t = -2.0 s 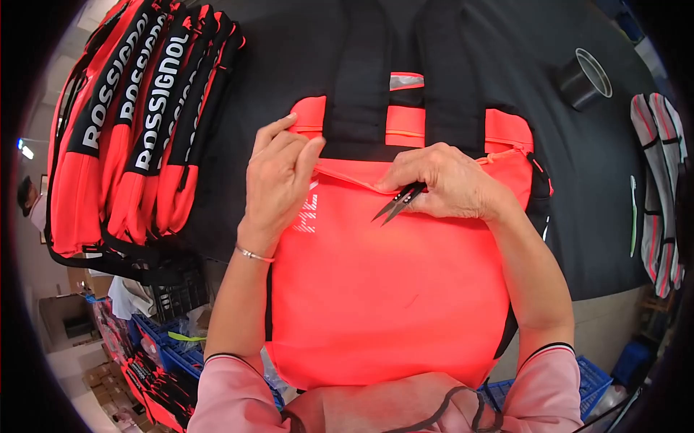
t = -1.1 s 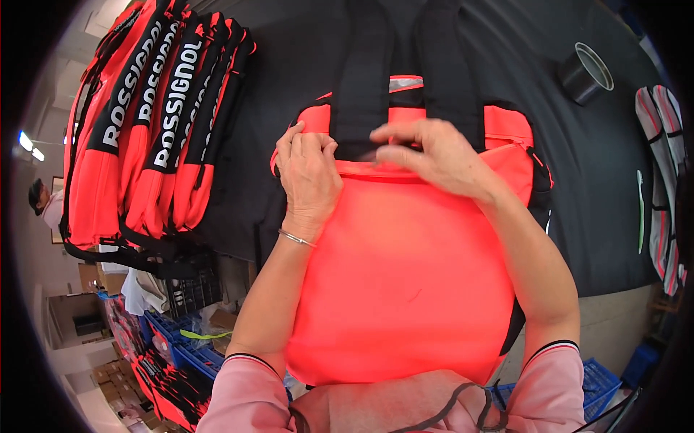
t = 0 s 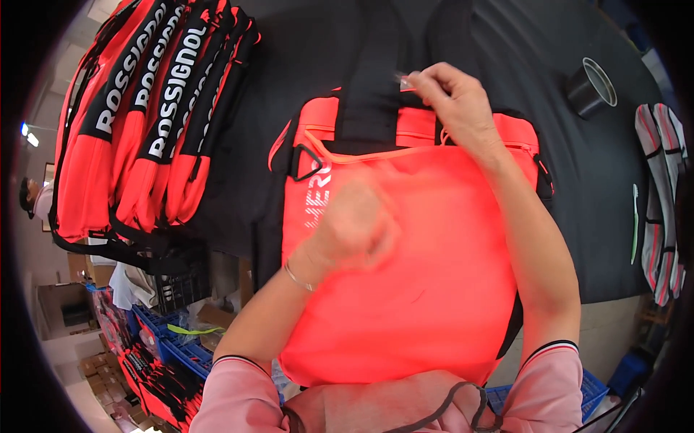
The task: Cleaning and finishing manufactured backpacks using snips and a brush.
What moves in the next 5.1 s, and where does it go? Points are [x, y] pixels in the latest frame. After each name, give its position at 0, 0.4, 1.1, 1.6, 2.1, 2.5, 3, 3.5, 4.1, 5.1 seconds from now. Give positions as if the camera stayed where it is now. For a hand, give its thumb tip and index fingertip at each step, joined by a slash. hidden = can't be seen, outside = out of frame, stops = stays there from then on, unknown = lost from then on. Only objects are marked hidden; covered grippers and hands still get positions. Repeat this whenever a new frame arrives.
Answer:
neon red and black backpack: [412, 233] [409, 229] [411, 231] [408, 232] [409, 233] [387, 234] [370, 246] [342, 270] [352, 264] [339, 269]
black thread snips: [410, 82] [434, 75] [407, 122] [407, 121] [404, 118] [426, 118] [453, 102] [333, 194] [317, 179] [317, 206]
left hand: [387, 221]/[375, 221] [373, 116]/[379, 101] [377, 124]/[379, 121] [376, 121]/[377, 120] [362, 119]/[363, 116] [403, 312]/[419, 279] [286, 269]/[275, 237] [293, 276]/[268, 257] [254, 204]/[264, 205] [275, 207]/[273, 198]
right hand: [403, 85]/[413, 90] [430, 76]/[438, 79] [409, 126]/[425, 117] [407, 122]/[422, 114] [400, 126]/[418, 115] [419, 120]/[429, 114] [431, 104]/[436, 98] [306, 193]/[330, 209] [296, 180]/[325, 197] [292, 203]/[318, 217]

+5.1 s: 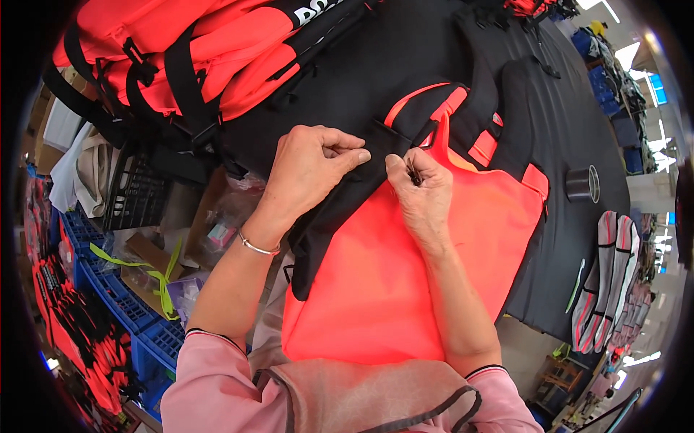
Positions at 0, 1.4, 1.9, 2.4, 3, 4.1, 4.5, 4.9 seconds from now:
black thread snips: [413, 173] [388, 176] [416, 169] [413, 168] [383, 188] [423, 113] [435, 125] [427, 124]
left hand: [363, 154]/[355, 144] [354, 165]/[346, 169] [324, 179]/[325, 171] [337, 178]/[344, 181] [332, 181]/[341, 183] [339, 215]/[324, 182] [361, 232]/[358, 203] [348, 230]/[340, 194]
right hand: [386, 159]/[410, 183] [384, 184]/[410, 179] [394, 176]/[417, 161] [403, 175]/[424, 163] [385, 194]/[407, 190] [410, 116]/[419, 111] [414, 124]/[416, 110] [408, 122]/[410, 106]

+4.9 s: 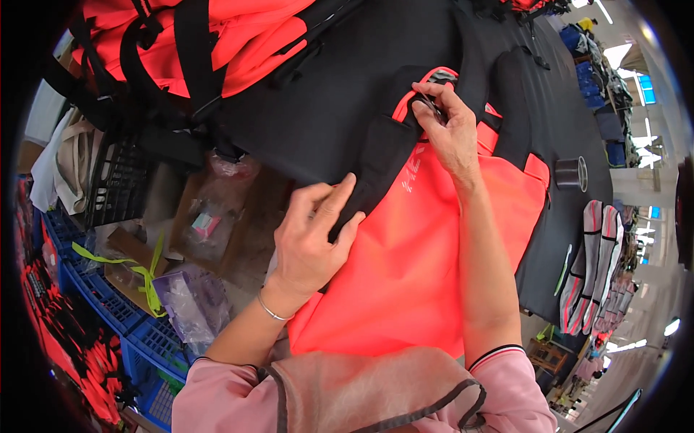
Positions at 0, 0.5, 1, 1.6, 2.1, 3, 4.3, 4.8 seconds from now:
neon red and black backpack: [421, 216] [414, 217] [411, 217] [402, 220] [391, 227] [396, 229] [384, 237] [388, 239]
black thread snips: [433, 108] [421, 99] [419, 94] [372, 161] [350, 190] [398, 189] [372, 238] [351, 254]
left hand: [355, 214]/[350, 176] [328, 195]/[330, 186] [311, 176]/[328, 191] [323, 199]/[316, 183] [330, 277]/[314, 243] [347, 261]/[307, 221] [308, 299]/[304, 249] [333, 279]/[315, 263]
right hand: [414, 105]/[415, 89] [406, 98]/[407, 84] [404, 92]/[404, 81] [376, 171]/[390, 160] [336, 197]/[341, 166] [369, 199]/[362, 177] [345, 238]/[335, 210] [331, 237]/[330, 222]

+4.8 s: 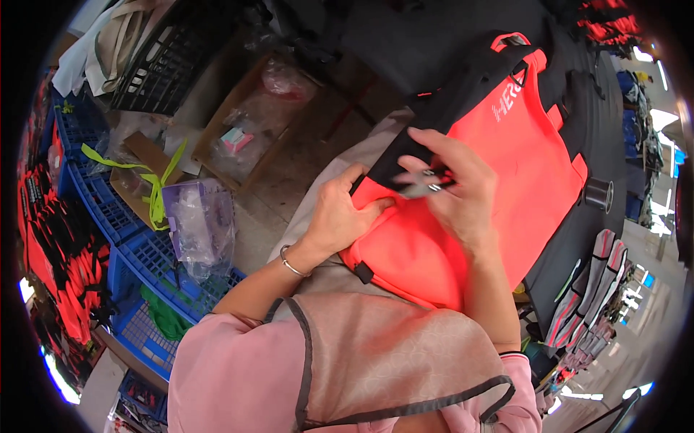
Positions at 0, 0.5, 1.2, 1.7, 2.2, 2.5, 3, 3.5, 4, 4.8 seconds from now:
neon red and black backpack: [472, 173] [473, 178] [466, 182] [463, 183] [463, 182] [462, 181] [484, 183] [488, 176] [508, 188] [479, 182]
black thread snips: [430, 180] [417, 169] [370, 177] [376, 172] [383, 166] [387, 163] [506, 168] [568, 175] [549, 192] [568, 155]
left hand: [391, 208]/[374, 187] [362, 181]/[358, 166] [352, 177]/[347, 175] [362, 177]/[354, 171] [337, 162]/[334, 161] [389, 204]/[377, 183] [382, 201]/[368, 186] [459, 132]/[475, 119] [501, 139]/[513, 123] [552, 148]/[551, 144]
right hand: [413, 158]/[421, 141] [404, 163]/[401, 137] [381, 182]/[401, 172] [390, 176]/[403, 163] [396, 159]/[412, 149] [398, 166]/[417, 154] [386, 176]/[404, 164] [557, 160]/[562, 160] [546, 179]/[540, 182] [569, 148]/[573, 147]

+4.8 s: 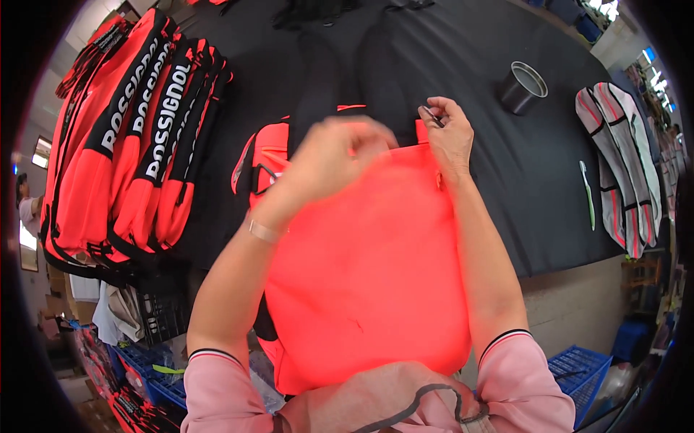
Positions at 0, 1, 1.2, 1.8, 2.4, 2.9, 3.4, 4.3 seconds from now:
neon red and black backpack: [363, 254] [375, 252] [366, 274] [363, 296] [365, 286] [372, 290] [398, 286] [403, 279]
black thread snips: [434, 117] [457, 112] [424, 221] [480, 270] [493, 249] [485, 277] [450, 290] [441, 295]
left hand: [373, 165]/[378, 155] [368, 138]/[383, 146] [370, 98]/[376, 97] [436, 321]/[448, 307] [427, 284]/[427, 271] [419, 291]/[420, 277] [409, 291]/[414, 278] [410, 299]/[418, 287]
right hand: [427, 111]/[430, 104] [419, 108]/[428, 104] [392, 207]/[404, 190] [448, 276]/[447, 281] [498, 256]/[487, 231] [485, 286]/[488, 272] [447, 297]/[454, 284] [439, 301]/[441, 292]

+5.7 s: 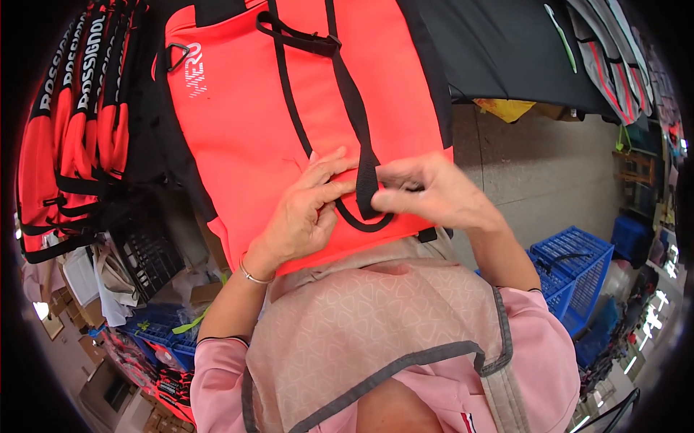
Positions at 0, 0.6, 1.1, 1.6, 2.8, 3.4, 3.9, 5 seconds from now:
neon red and black backpack: [309, 119] [312, 123] [313, 129] [309, 131] [308, 127] [309, 130] [310, 133] [313, 134]
black thread snips: [401, 187] [531, 240] [476, 186] [436, 181] [390, 159] [399, 219] [393, 221] [385, 193]
left hand: [325, 207]/[363, 184] [358, 212]/[370, 177] [350, 214]/[338, 176] [379, 209]/[373, 187] [342, 200]/[336, 173] [339, 193]/[336, 168] [363, 205]/[358, 197] [354, 190]/[353, 190]
right hand: [380, 194]/[376, 184] [507, 267]/[500, 239] [456, 181]/[460, 179] [412, 184]/[424, 187] [360, 173]/[373, 177] [393, 202]/[385, 195] [386, 207]/[381, 201] [396, 200]/[405, 191]

